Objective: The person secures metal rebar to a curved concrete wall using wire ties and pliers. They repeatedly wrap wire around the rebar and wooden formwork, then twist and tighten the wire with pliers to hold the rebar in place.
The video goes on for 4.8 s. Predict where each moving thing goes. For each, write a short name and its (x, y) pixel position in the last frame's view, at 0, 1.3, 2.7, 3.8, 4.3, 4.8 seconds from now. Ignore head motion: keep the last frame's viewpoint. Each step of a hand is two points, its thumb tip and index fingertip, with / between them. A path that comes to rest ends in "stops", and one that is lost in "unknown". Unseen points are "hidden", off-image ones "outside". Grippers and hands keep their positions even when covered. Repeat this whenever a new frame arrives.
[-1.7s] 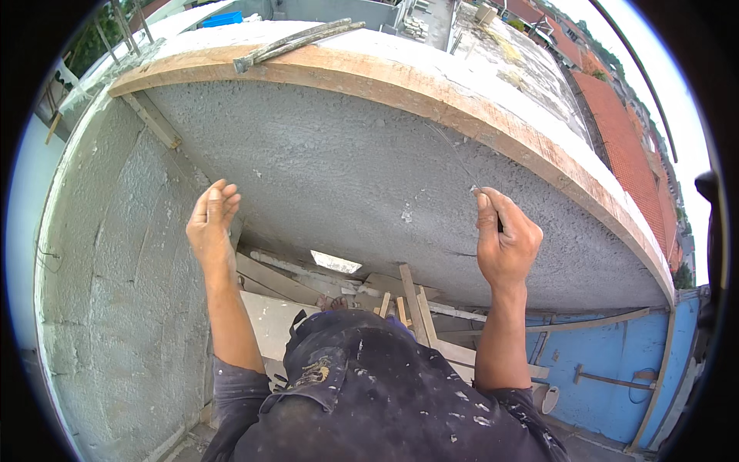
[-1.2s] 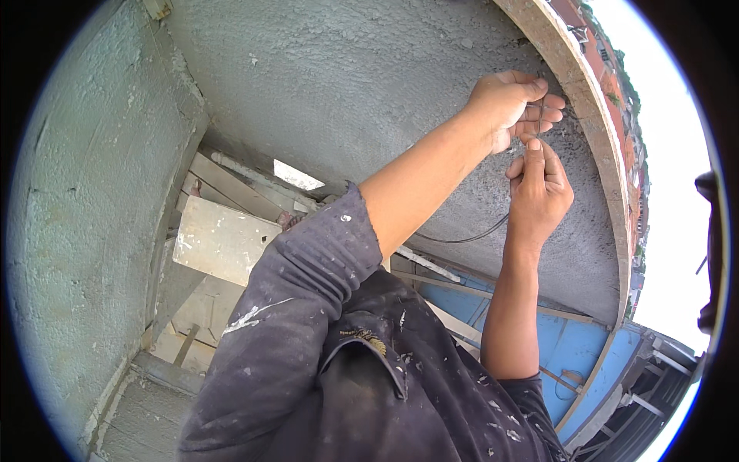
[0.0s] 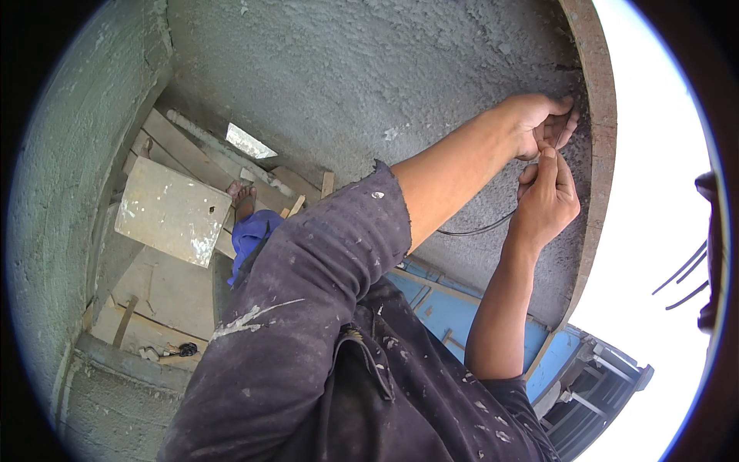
short length of tie wire: (516, 209) (536, 216) (464, 83) (530, 96) (526, 89) (588, 36)
left hand: (566, 100)/(569, 105) (568, 103)/(572, 105) (548, 47)/(531, 23) (589, 26)/(581, 25) (584, 30)/(578, 29) (526, 7)/outside
right hand: (550, 151)/(534, 145) (562, 146)/(546, 134) (530, 72)/(520, 67) (554, 149)/(530, 153) (552, 148)/(527, 150) (546, 143)/(529, 138)

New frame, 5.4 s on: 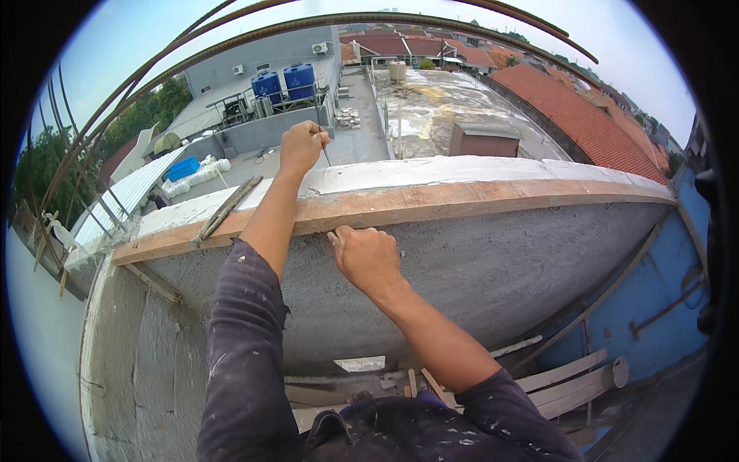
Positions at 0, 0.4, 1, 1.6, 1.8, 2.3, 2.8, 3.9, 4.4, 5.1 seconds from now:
short length of tie wire: (327, 157) (322, 171) (338, 154) (327, 147) (335, 145) (329, 189) (327, 188) (330, 193) (336, 201) (330, 186)
left hand: (323, 137)/(325, 140) (325, 167)/(322, 166) (338, 163)/(335, 156) (337, 147)/(336, 156) (333, 156)/(331, 155) (327, 221)/(333, 203) (335, 230)/(334, 210) (330, 227)/(333, 217) (326, 217)/(331, 205) (332, 223)/(335, 204)
right hand: (332, 235)/(348, 244) (337, 233)/(351, 242) (341, 245)/(348, 244) (340, 237)/(350, 244) (338, 238)/(351, 244) (339, 240)/(350, 247) (331, 244)/(343, 246) (345, 238)/(352, 239) (340, 228)/(338, 240) (342, 232)/(349, 221)

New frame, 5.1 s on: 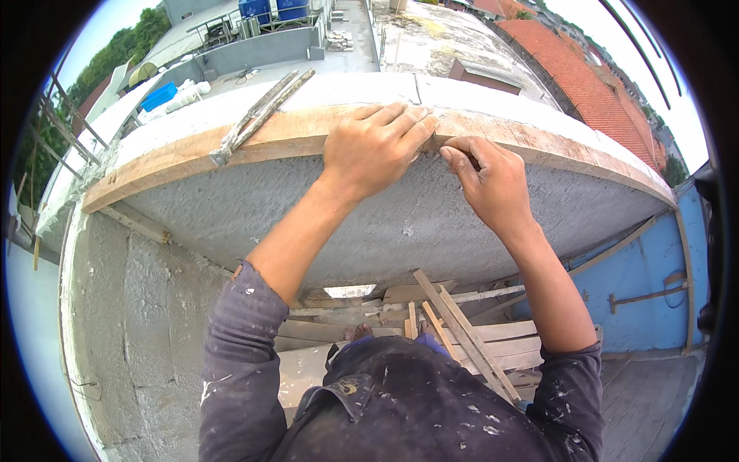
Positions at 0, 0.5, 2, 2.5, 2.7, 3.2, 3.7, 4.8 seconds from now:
metal pincer pliers: (261, 113) (261, 113) (248, 116) (491, 155) (466, 143) (473, 143) (453, 175) (455, 195)
left hand: (415, 143)/(430, 121) (414, 149)/(430, 129) (422, 152)/(421, 138) (414, 151)/(428, 139) (411, 151)/(426, 137) (414, 152)/(424, 140) (416, 149)/(424, 143) (428, 142)/(431, 140)
right hand: (440, 156)/(448, 144) (438, 159)/(437, 148) (300, 83)/(287, 73) (452, 164)/(452, 165) (433, 156)/(431, 161) (434, 153)/(433, 154) (436, 191)/(423, 191) (464, 227)/(463, 185)

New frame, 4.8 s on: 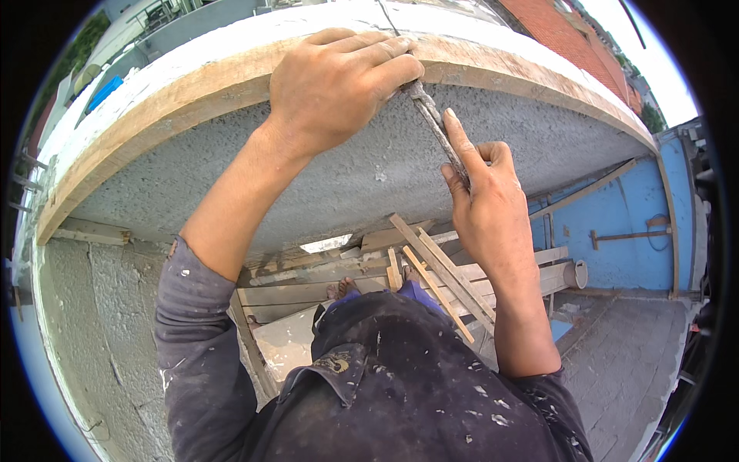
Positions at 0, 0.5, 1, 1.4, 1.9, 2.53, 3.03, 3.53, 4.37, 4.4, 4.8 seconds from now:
metal pincer pliers: (440, 133) (435, 124) (423, 128) (414, 162) (429, 139) (408, 156) (427, 152) (417, 156) (433, 154) (432, 154) (440, 132)
short length of tie wire: (394, 30) (394, 29) (388, 25) (394, 25) (383, 26) (385, 27) (385, 26) (391, 26) (386, 51) stops
left hand: (403, 71)/(406, 70) (400, 71)/(405, 69) (381, 81)/(414, 50) (377, 75)/(409, 42) (372, 82)/(404, 48) (371, 76)/(400, 48) (373, 70)/(399, 49) (367, 80)/(395, 49) (442, 116)/(450, 149) (444, 115)/(453, 147) (469, 116)/(464, 128)
right hand: (454, 170)/(448, 121) (470, 167)/(452, 114) (420, 161)/(421, 152) (423, 163)/(377, 164) (440, 182)/(460, 156) (427, 198)/(394, 204) (431, 195)/(460, 169) (453, 205)/(405, 189) (448, 220)/(469, 184) (450, 212)/(467, 181) (460, 165)/(467, 150)

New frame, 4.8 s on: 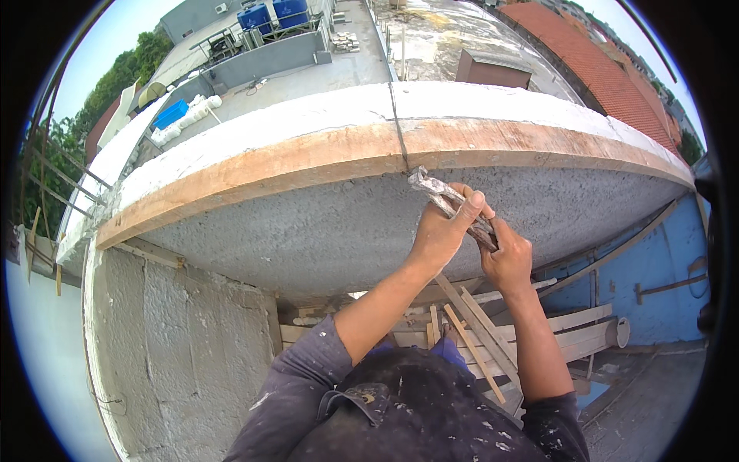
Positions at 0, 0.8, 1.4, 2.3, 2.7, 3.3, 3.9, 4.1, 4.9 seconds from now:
metal pincer pliers: (455, 208) (425, 233) (448, 228) (430, 237) (425, 241) (401, 244) (487, 310) (506, 355) (451, 427)
left hand: (474, 195)/(475, 204) (414, 205)/(438, 215) (450, 179)/(453, 208) (419, 197)/(446, 212) (441, 188)/(423, 224) (420, 192)/(390, 194) (560, 154)/(538, 71) (584, 163)/(573, 104) (532, 138)/(559, 107)
right hand: (477, 237)/(484, 222) (450, 285)/(422, 286) (456, 290)/(514, 238) (422, 290)/(429, 279) (420, 306)/(419, 299) (415, 283)/(393, 274) (483, 321)/(474, 316) (498, 362)/(490, 358) (443, 427)/(434, 433)

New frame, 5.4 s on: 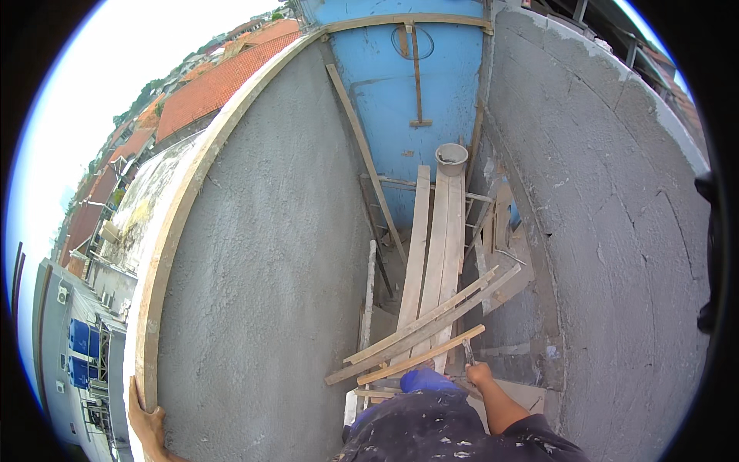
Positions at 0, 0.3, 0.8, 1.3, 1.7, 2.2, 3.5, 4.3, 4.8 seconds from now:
metal pincer pliers: (469, 356) (480, 317) (480, 313) (444, 195) (407, 136) (405, 72) (409, 12) stops
left hand: (156, 414)/(130, 377) (155, 374)/(125, 359) (186, 228)/(160, 218) (171, 262)/(151, 243) (162, 285)/(140, 263) (166, 273)/(144, 264) (238, 89)/(229, 102) (304, 74)/(297, 71) (412, 35)/(412, 40)
right hand: (468, 366)/(470, 369) (476, 330)/(475, 333) (481, 329)/(482, 334) (454, 213)/(458, 217) (412, 154)/(411, 160) (412, 87)/(409, 95) (414, 20)/(419, 20) (412, 16)/(414, 17) (418, 34)/(419, 31)

